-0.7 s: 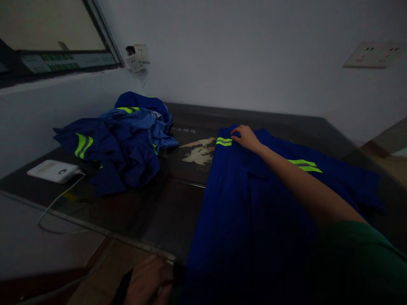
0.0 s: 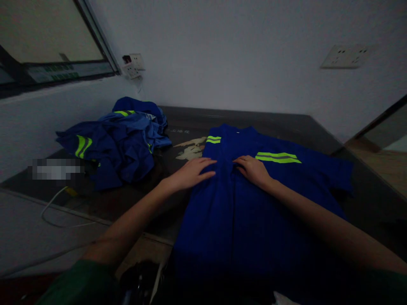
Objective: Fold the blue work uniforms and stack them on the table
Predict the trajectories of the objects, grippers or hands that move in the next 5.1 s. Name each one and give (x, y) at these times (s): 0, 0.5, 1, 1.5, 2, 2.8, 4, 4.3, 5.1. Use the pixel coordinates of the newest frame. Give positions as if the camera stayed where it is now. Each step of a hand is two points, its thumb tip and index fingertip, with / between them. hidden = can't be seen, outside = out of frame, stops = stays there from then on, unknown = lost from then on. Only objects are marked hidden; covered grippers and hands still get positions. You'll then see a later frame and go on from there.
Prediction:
blue work shirt with reflective stripes: (254, 199) (256, 194) (256, 188) (255, 182) (254, 184) (256, 187) stops
left hand: (214, 173)/(217, 161) (220, 149)/(216, 141) (215, 130)/(217, 128) (218, 130)/(219, 130) (225, 136)/(224, 133) (222, 137)/(226, 133) (230, 142)/(235, 137) (229, 141)/(232, 138) (221, 138)/(221, 132)
right hand: (239, 167)/(232, 162) (248, 164)/(243, 164) (254, 163)/(248, 162) (262, 165)/(248, 159) (257, 170)/(248, 168) (248, 173)/(247, 168) (237, 169)/(232, 164) (245, 164)/(236, 162) (262, 146)/(265, 144)

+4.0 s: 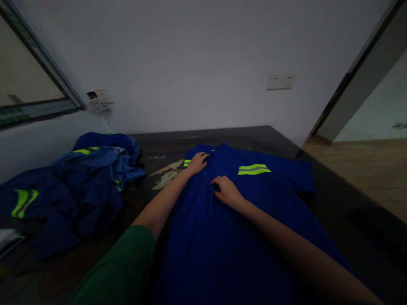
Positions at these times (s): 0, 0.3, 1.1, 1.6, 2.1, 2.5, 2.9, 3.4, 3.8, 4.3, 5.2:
blue work shirt with reflective stripes: (238, 210) (239, 209) (239, 206) (237, 204) (236, 202) (238, 205) (238, 206) (240, 213) (240, 213) (241, 212) (241, 221)
left hand: (206, 162)/(210, 156) (205, 161)/(208, 158) (197, 159)/(197, 152) (192, 150)/(192, 153) (190, 152)/(191, 153) (204, 161)/(201, 154) (200, 159)/(203, 151) (206, 185)/(208, 184) (207, 184)/(207, 185) (210, 184)/(210, 179) (196, 215)/(199, 196)
right hand: (215, 190)/(210, 185) (221, 183)/(212, 182) (235, 161)/(238, 158) (235, 162)/(234, 159) (236, 163)/(233, 158) (233, 163)/(232, 152) (231, 164)/(226, 160) (213, 185)/(210, 185) (213, 188)/(210, 190) (211, 185)/(212, 182) (208, 193)/(204, 187)

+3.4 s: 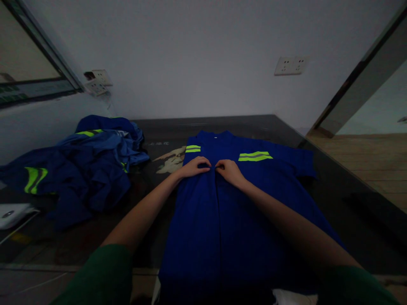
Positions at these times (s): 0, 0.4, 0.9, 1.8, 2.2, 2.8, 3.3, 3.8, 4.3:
blue work shirt with reflective stripes: (242, 195) (242, 195) (242, 195) (243, 201) (243, 214) (246, 213) (245, 212) (245, 217) (245, 221)
left hand: (210, 169)/(212, 168) (211, 168)/(211, 169) (214, 168)/(213, 164) (201, 195)/(203, 178) outside/(194, 260) (176, 202)/(176, 195) (174, 192)/(175, 195) (191, 233)/(190, 208) (146, 286)/(155, 289)
right hand: (217, 169)/(213, 169) (217, 172)/(214, 174) (215, 169)/(216, 166) (212, 176)/(208, 171) (213, 186)/(208, 179) (213, 300)/(214, 292) outside outside/(196, 304) outside/(198, 303)

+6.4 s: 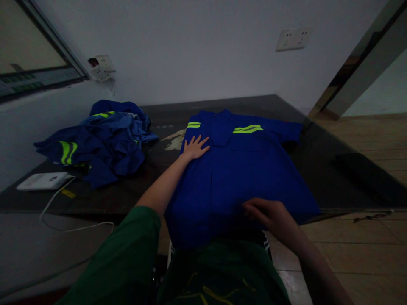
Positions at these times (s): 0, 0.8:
right hand: (246, 205)/(243, 212) (246, 153)/(247, 142)

